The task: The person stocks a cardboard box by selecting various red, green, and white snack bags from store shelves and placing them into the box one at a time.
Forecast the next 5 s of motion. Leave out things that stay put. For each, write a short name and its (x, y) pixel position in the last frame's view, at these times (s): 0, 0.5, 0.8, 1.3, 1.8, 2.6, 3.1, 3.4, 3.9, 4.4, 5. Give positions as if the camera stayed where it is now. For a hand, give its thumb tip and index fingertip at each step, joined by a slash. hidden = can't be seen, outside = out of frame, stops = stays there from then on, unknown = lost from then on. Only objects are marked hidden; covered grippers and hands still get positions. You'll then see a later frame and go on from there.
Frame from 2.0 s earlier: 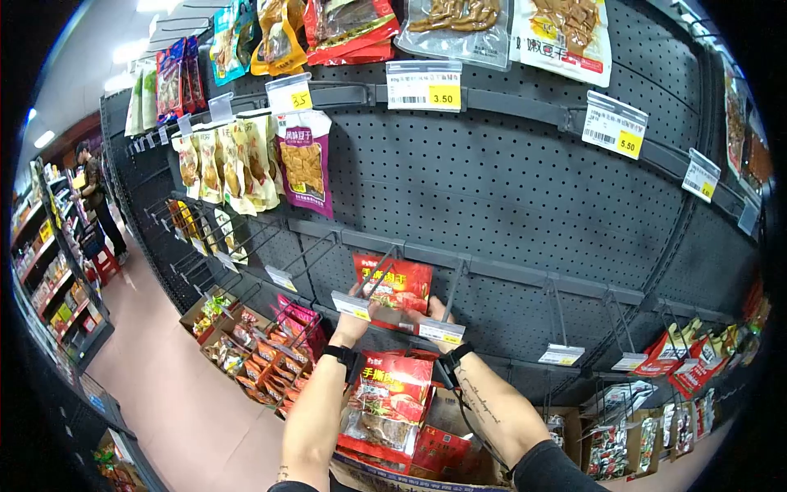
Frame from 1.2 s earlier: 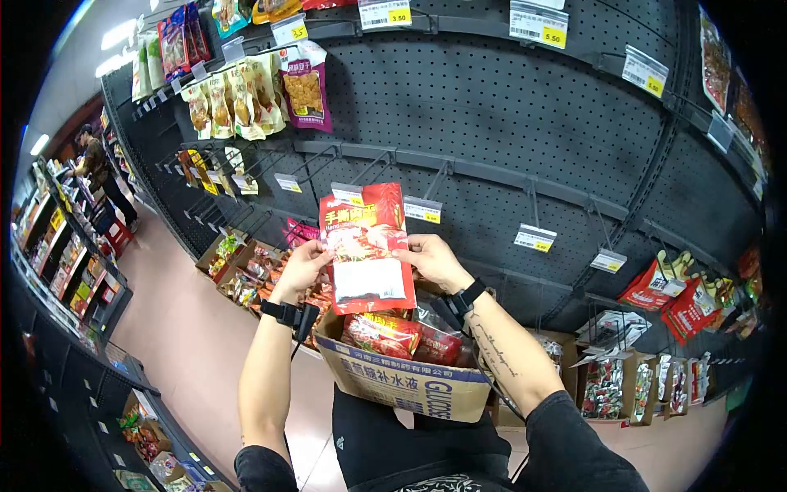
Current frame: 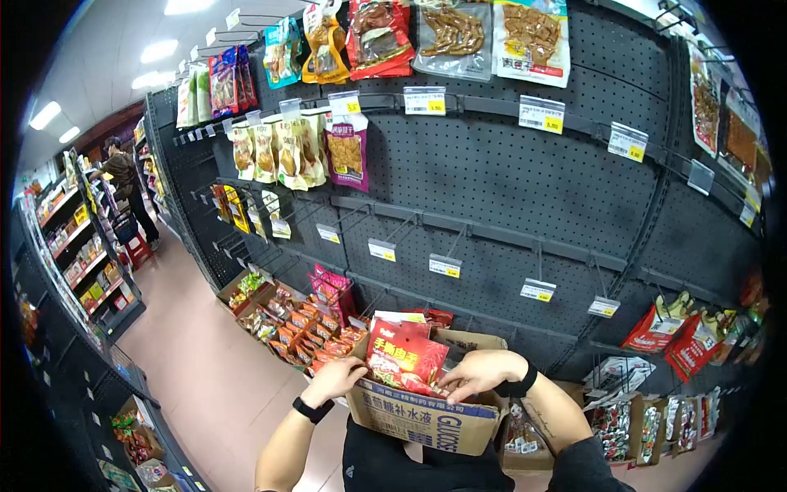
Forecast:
cardboard box: (428, 396) (445, 395) (457, 396) (465, 395) (472, 390) (456, 405) stops
red jerky bag: (406, 363) (428, 406) (428, 406) (483, 389) (464, 430) (460, 397) (459, 390) (412, 325) (392, 289) (400, 273) (421, 245)
left hand: (365, 371)/(363, 367) (379, 448)/(369, 438) (406, 425)/(398, 412) (471, 364)/(466, 348) (467, 425)/(471, 417) (458, 378)/(460, 374) (431, 381)/(432, 372) (381, 292)/(385, 287) (368, 263)/(371, 256) (373, 255)/(375, 249) (394, 262)/(390, 257)
right hand: (448, 402)/(442, 387) (494, 451)/(497, 447) (517, 445)/(512, 438) (502, 445)/(500, 434) (508, 439)/(503, 428) (474, 364)/(476, 363) (491, 397)/(494, 392) (426, 329)/(427, 320) (402, 300)/(410, 309) (409, 285)/(419, 293) (444, 320)/(448, 316)

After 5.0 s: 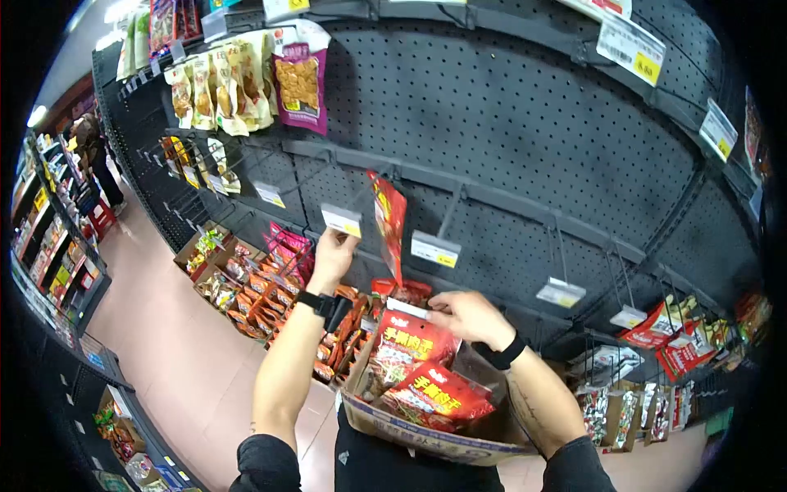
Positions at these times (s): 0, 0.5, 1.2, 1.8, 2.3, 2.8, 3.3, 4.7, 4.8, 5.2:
red jerky bag: (437, 397) (442, 406) (321, 288) (349, 258) (365, 231) (383, 218) stops
red jerky bag: (406, 344) (406, 344) (406, 344) (406, 344) (406, 344) (406, 344) (416, 374) (355, 268) (358, 267) (364, 261)
left hand: (361, 231)/(356, 222) (414, 396)/(418, 383) (302, 242)/(305, 239) (325, 222)/(330, 213) (345, 200)/(339, 198) (392, 298)/(388, 288) (394, 344)/(389, 316) (313, 224)/(311, 216) (313, 223)/(311, 215) (320, 217)/(319, 210)
right hand: (428, 318)/(433, 307) (472, 398)/(468, 384) (342, 286)/(350, 297) (381, 251)/(391, 268) (390, 262)/(397, 250) (451, 345)/(463, 334) (447, 351)/(444, 341) (395, 257)/(398, 249) (396, 258)/(399, 247) (404, 256)/(404, 245)

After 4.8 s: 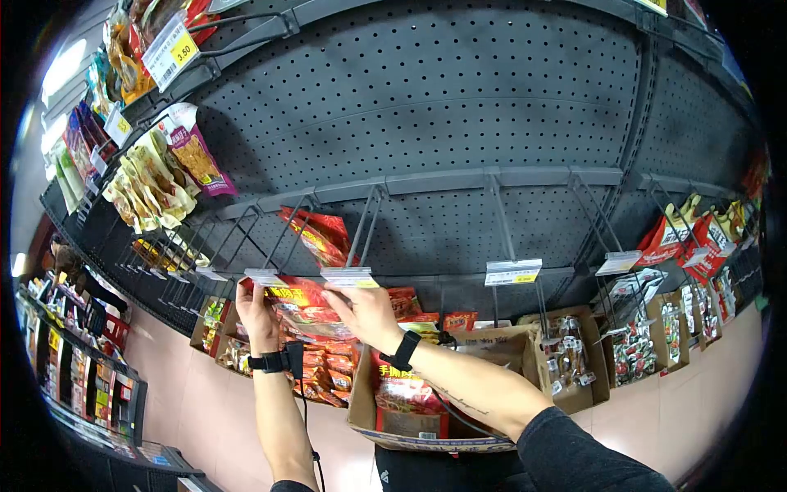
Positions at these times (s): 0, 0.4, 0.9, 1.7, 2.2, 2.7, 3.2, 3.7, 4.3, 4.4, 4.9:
red jerky bag: (307, 310) (311, 302) (313, 264) (318, 244) stops
red jerky bag: (409, 396) (409, 396) (409, 396) (419, 405) (401, 392) (277, 374) (276, 321) (293, 303) (333, 306) (344, 303) (322, 296)
left hand: (259, 282)/(255, 275) (262, 274)/(259, 268) (279, 243)/(271, 237) (413, 366)/(414, 346) (381, 364)/(369, 352) (265, 349)/(260, 349) (271, 279)/(269, 274) (283, 272)/(272, 266) (298, 264)/(286, 265) (306, 257)/(305, 262) (273, 273)/(272, 265)
right hand: (327, 295)/(328, 281) (336, 288)/(333, 276) (357, 283)/(357, 264) (426, 371)/(429, 355) (412, 359)/(410, 348) (302, 342)/(297, 335) (302, 288)/(303, 279) (305, 283)/(304, 267) (375, 310)/(345, 294) (383, 304)/(357, 289) (366, 313)/(339, 298)

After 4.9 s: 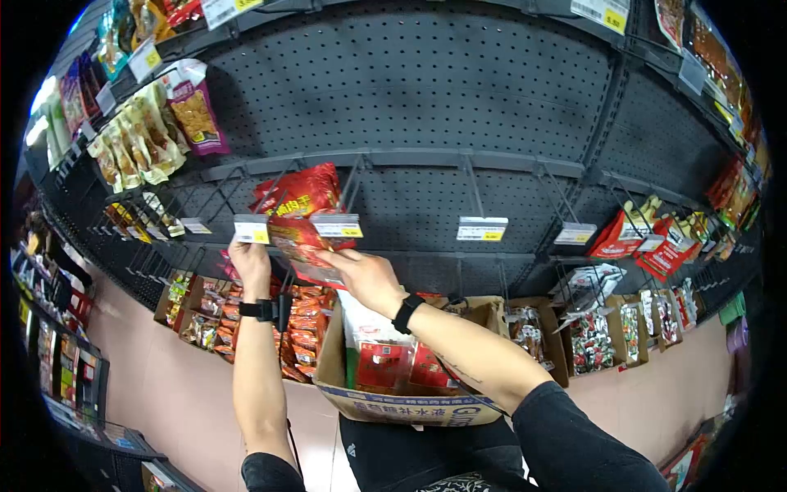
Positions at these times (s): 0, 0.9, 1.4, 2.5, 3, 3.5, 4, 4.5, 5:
red jerky bag: (305, 250) (298, 256) (305, 252) (298, 228) stops
clear tofu pouch with red label: (435, 368) (435, 368) (435, 368) (441, 364) (402, 335) (382, 290) (390, 293) (388, 295) (383, 293)
left hand: (256, 230)/(255, 222) (256, 235)/(256, 218) (268, 222)/(261, 210) (407, 334)/(397, 321) (402, 304)/(409, 294) (345, 267)/(350, 265) (350, 268)/(353, 266) (350, 269)/(350, 267) (346, 269)/(315, 250)
right hand: (344, 270)/(321, 252) (332, 279)/(313, 261) (343, 271)/(324, 254) (425, 317)/(430, 318) (416, 291)/(417, 281) (404, 293)/(427, 258) (407, 299)/(423, 277) stops

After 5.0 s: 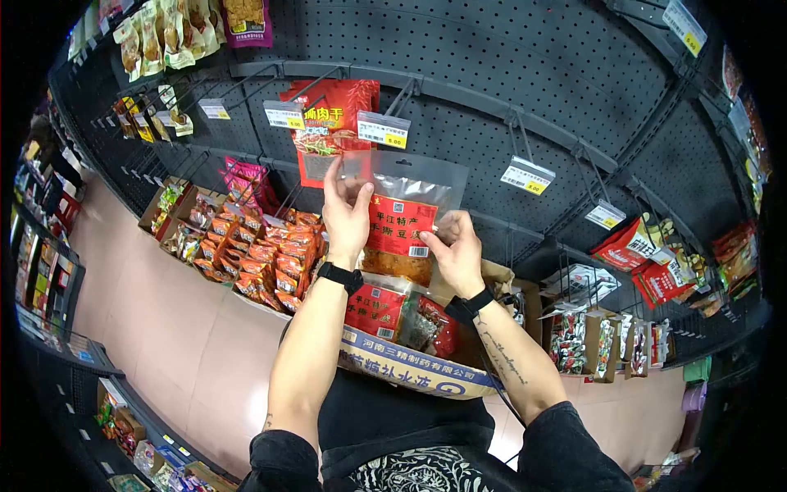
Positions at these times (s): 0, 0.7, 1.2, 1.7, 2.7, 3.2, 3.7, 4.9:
clear tofu pouch with red label: (403, 221) (420, 185) (419, 177) (420, 165) (405, 154) (413, 147) (432, 123) (432, 123)
clear tofu pouch with red label: (373, 310) (373, 310) (373, 310) (373, 310) (375, 308) (381, 303) (411, 227) (404, 176)
left hand: (368, 187)/(339, 161) (416, 190)/(390, 146) (416, 171)/(391, 123) (426, 151)/(408, 108) (405, 200)/(407, 154) (415, 201)/(416, 179) (388, 176)/(391, 154) (414, 171)/(394, 134)
right hand: (423, 231)/(442, 217) (425, 208)/(442, 198) (423, 207)/(439, 197) (421, 216)/(448, 190) (406, 297)/(398, 285) (407, 291)/(401, 290) (447, 185)/(445, 177) (435, 146)/(435, 137)

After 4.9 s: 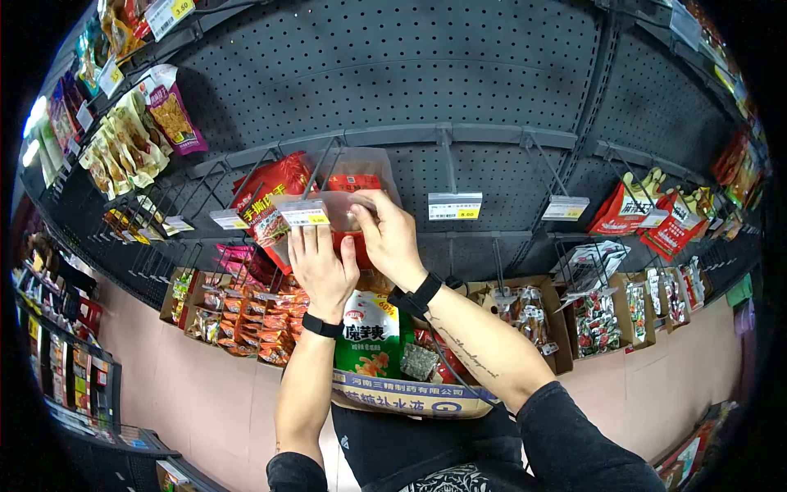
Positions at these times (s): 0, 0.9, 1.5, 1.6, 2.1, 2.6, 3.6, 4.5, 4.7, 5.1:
clear tofu pouch with red label: (344, 240) (346, 235) (360, 238) (357, 230) (359, 222) (354, 201) stops
green and white konjac bag: (368, 335) (368, 335) (368, 335) (368, 335) (368, 335) (368, 335) (438, 324) (459, 246) (455, 235) (447, 187)
left hand: (349, 234)/(320, 207) (352, 236)/(320, 206) (355, 229)/(333, 192) (362, 220)/(342, 183) (366, 199)/(340, 173) (368, 230)/(361, 214) (413, 288)/(409, 282) (423, 210)/(424, 204) (425, 196)/(425, 195) (414, 244)/(410, 233)
right hand: (356, 207)/(355, 197) (356, 204)/(355, 194) (361, 206)/(362, 197) (364, 210)/(373, 188) (419, 337)/(416, 321) (415, 374)/(422, 369) (436, 289)/(430, 280) (477, 213)/(470, 207) (474, 199)/(470, 195) (470, 148)/(468, 153)

